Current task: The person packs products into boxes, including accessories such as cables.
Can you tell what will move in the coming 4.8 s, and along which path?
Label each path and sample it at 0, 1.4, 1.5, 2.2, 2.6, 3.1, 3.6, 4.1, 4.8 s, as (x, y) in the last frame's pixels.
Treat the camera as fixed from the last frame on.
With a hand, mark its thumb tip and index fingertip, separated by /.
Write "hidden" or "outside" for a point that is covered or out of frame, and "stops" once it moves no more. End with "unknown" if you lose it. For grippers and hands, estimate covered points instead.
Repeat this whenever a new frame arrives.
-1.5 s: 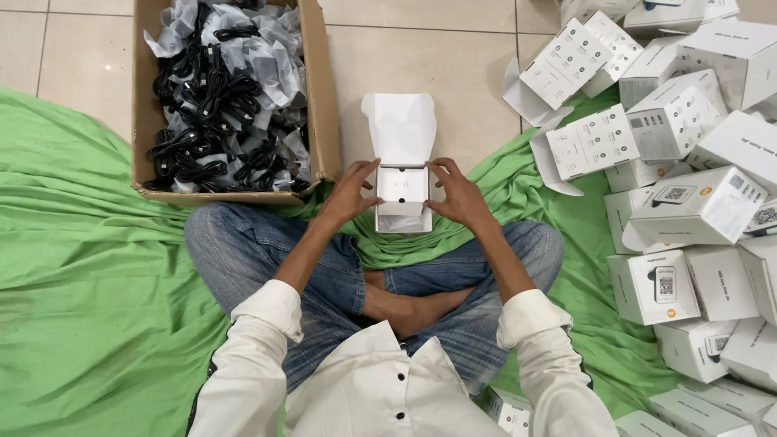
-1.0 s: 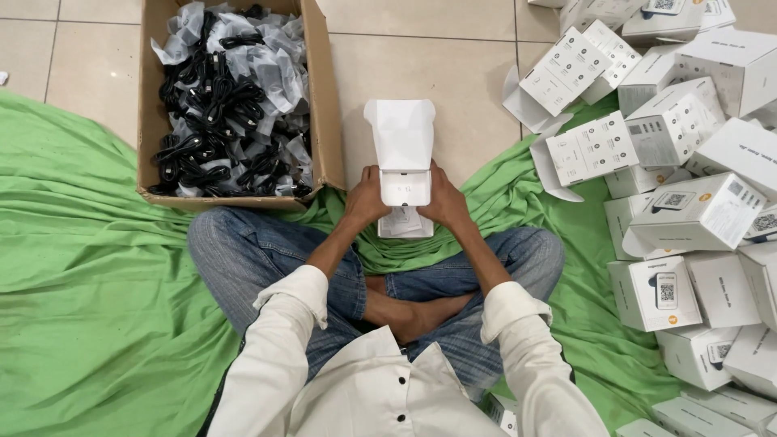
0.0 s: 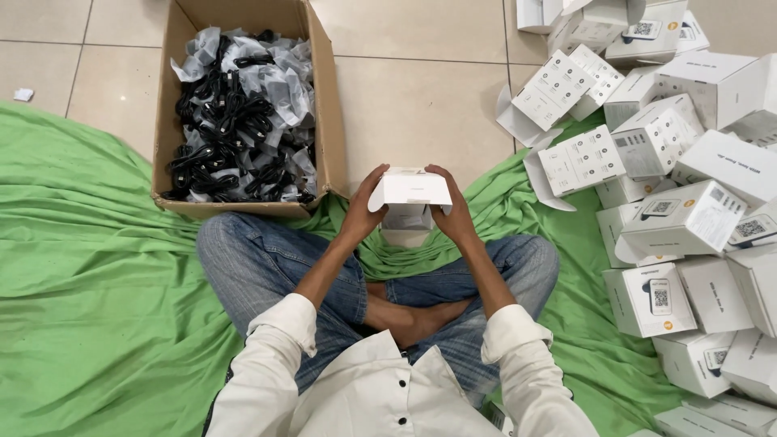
white product box: (408, 206) (406, 213) (406, 213) (408, 198) (412, 155) (405, 198) (415, 171) hidden hidden
left hand: (389, 210)/(389, 166) (388, 239)/(379, 228) (388, 239)/(379, 229) (394, 232)/(378, 208) (397, 151)/(383, 141) (380, 228)/(376, 202) (399, 207)/(400, 205) (423, 193)/(434, 149) (527, 242)/(552, 205)
right hand: (429, 201)/(430, 166) (423, 242)/(432, 221) (423, 242)/(432, 222) (423, 231)/(436, 209) (432, 157)/(443, 141) (420, 227)/(432, 206) (408, 225)/(405, 197) (421, 200)/(427, 165) (599, 283)/(626, 269)

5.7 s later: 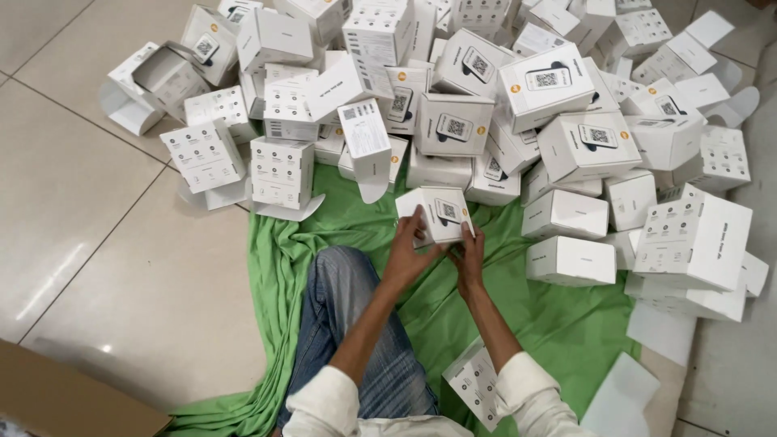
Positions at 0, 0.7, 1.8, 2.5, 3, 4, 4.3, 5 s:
white product box: (435, 216) (219, 325) (201, 368) (202, 355) stops
white cardboard insert: hidden hidden hidden (227, 340) (237, 341) (237, 311) stops
plastic-wrapped power adapter: hidden hidden hidden hidden hidden hidden (102, 428) (193, 367)
left hand: (443, 247)/(419, 204) (226, 351)/(241, 335) (195, 402)/(202, 382) (210, 371)/(180, 350) (223, 386)/(198, 361) outside outside outside
right hand: (466, 228)/(466, 224) (235, 304)/(233, 292) (240, 334)/(239, 311) (228, 352)/(204, 334) (248, 352)/(201, 348) outside (138, 432)/(99, 427) (203, 373)/(194, 352)

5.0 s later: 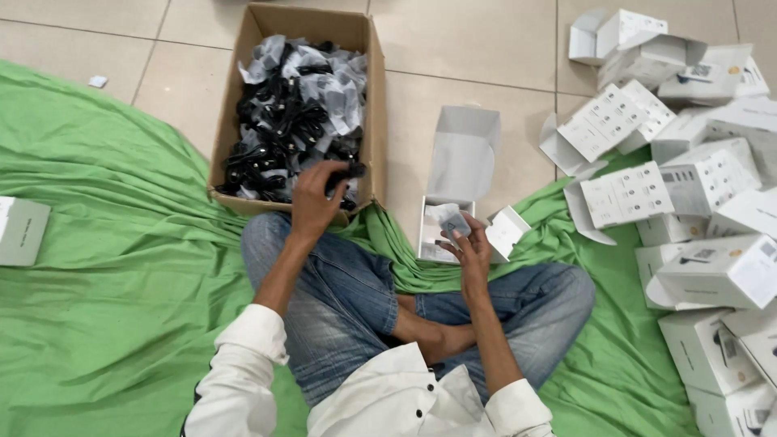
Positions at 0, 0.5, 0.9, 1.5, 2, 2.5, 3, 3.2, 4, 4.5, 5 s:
white cardboard insert: (505, 233) (505, 233) (505, 233) (505, 233) (505, 233) (505, 233) (505, 233) (505, 233) (488, 250) (479, 241) (503, 227)
coiled black cable: (344, 174) (446, 231) (443, 230) hidden hidden hidden hidden hidden hidden hidden hidden
plastic-wrapped power adapter: (450, 222) (478, 257) (448, 252) (449, 238) (449, 235) (448, 228) stops
left hand: (340, 178)/(335, 163) (446, 241)/(453, 220) (444, 269)/(448, 233) (430, 246)/(438, 215) (430, 245)/(447, 197) (427, 230)/(448, 196) (437, 236)/(450, 196) (440, 243)/(448, 203) (443, 245)/(447, 204) (446, 246)/(444, 202) (449, 241)/(445, 203)
right hand: (452, 234)/(458, 214) (483, 265)/(486, 250) (454, 266)/(465, 241) (445, 256)/(445, 224) (452, 248)/(450, 223) (447, 237)/(450, 215) (460, 243)/(460, 220) (498, 259)/(531, 220) (508, 257)/(511, 235) (501, 255)/(498, 240) (515, 253)/(536, 223)

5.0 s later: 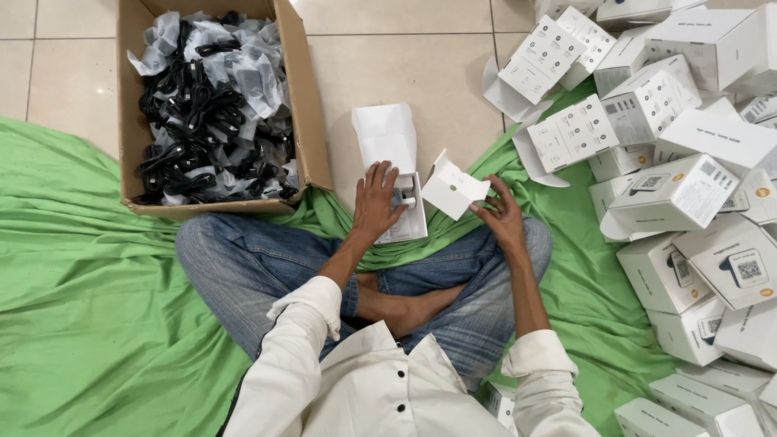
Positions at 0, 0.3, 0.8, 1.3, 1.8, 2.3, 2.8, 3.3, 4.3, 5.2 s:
white product box: (396, 198) (393, 197) (392, 197) (392, 197) (393, 190) (393, 179) (395, 192) (396, 181) (392, 189) (398, 147)
white cardboard insert: (453, 187) (442, 193) (390, 192) (385, 190) (390, 177) (389, 197) (389, 197) hidden hidden hidden
left hand: (406, 209)/(395, 170) (404, 218)/(392, 166) (374, 209)/(369, 167) (373, 209)/(367, 157) (384, 205)/(364, 150) (384, 158)/(354, 127) (372, 188)/(368, 146) (342, 167)/(336, 149) (373, 213)/(365, 200) (380, 148)/(366, 139)
right hand: (472, 210)/(489, 176) (467, 212)/(481, 170) (420, 208)/(415, 158) (416, 204)/(404, 157) (399, 205)/(406, 137) (408, 153)/(426, 120) (417, 187)/(417, 149) (442, 170)/(442, 149) (411, 225)/(421, 207) (419, 148)/(428, 131)

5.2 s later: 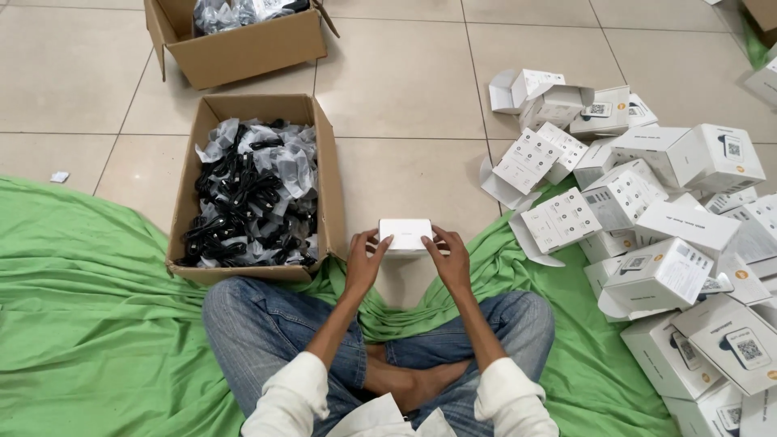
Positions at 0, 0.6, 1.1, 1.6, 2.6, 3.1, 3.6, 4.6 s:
white product box: (406, 238) (408, 261) (419, 258) hidden hidden hidden hidden hidden
white product box: (656, 277) (656, 277) (656, 277) (656, 277) (656, 277) (622, 257) (613, 252) (404, 296)
left hand: (390, 239)/(378, 231) (384, 290)/(380, 260) (413, 301)/(412, 301) (424, 231)/(429, 190) (556, 297)/(567, 260) (608, 264)/(574, 229) (598, 249)/(562, 231) (371, 286)/(371, 269)
right hand: (425, 239)/(432, 226) (424, 295)/(433, 270) (418, 321)/(415, 302) (425, 245)/(430, 208) (648, 326)/(682, 314) (665, 313)/(684, 300) (614, 310)/(620, 295) (419, 302)/(417, 292)

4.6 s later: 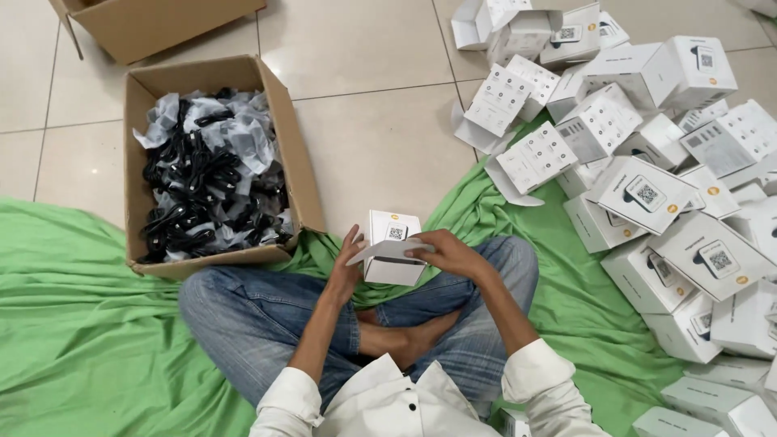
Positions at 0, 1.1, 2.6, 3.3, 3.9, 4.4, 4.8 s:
white product box: (392, 249) (377, 242) (380, 224) stops
white cardboard insert: hidden hidden (385, 225) (376, 221) (458, 198) stops
left hand: (359, 243)/(356, 226) (376, 258)/(357, 236) (359, 239)/(360, 209) (358, 241)/(350, 200) (354, 225)/(355, 206) (229, 218)/(214, 202) (249, 216)/(238, 205)
right hand: (408, 254)/(405, 244) (386, 216)/(382, 208) (411, 230)/(410, 205) (398, 237)/(391, 200) (437, 213)/(449, 184) (244, 212)/(233, 196) (254, 221)/(235, 199)

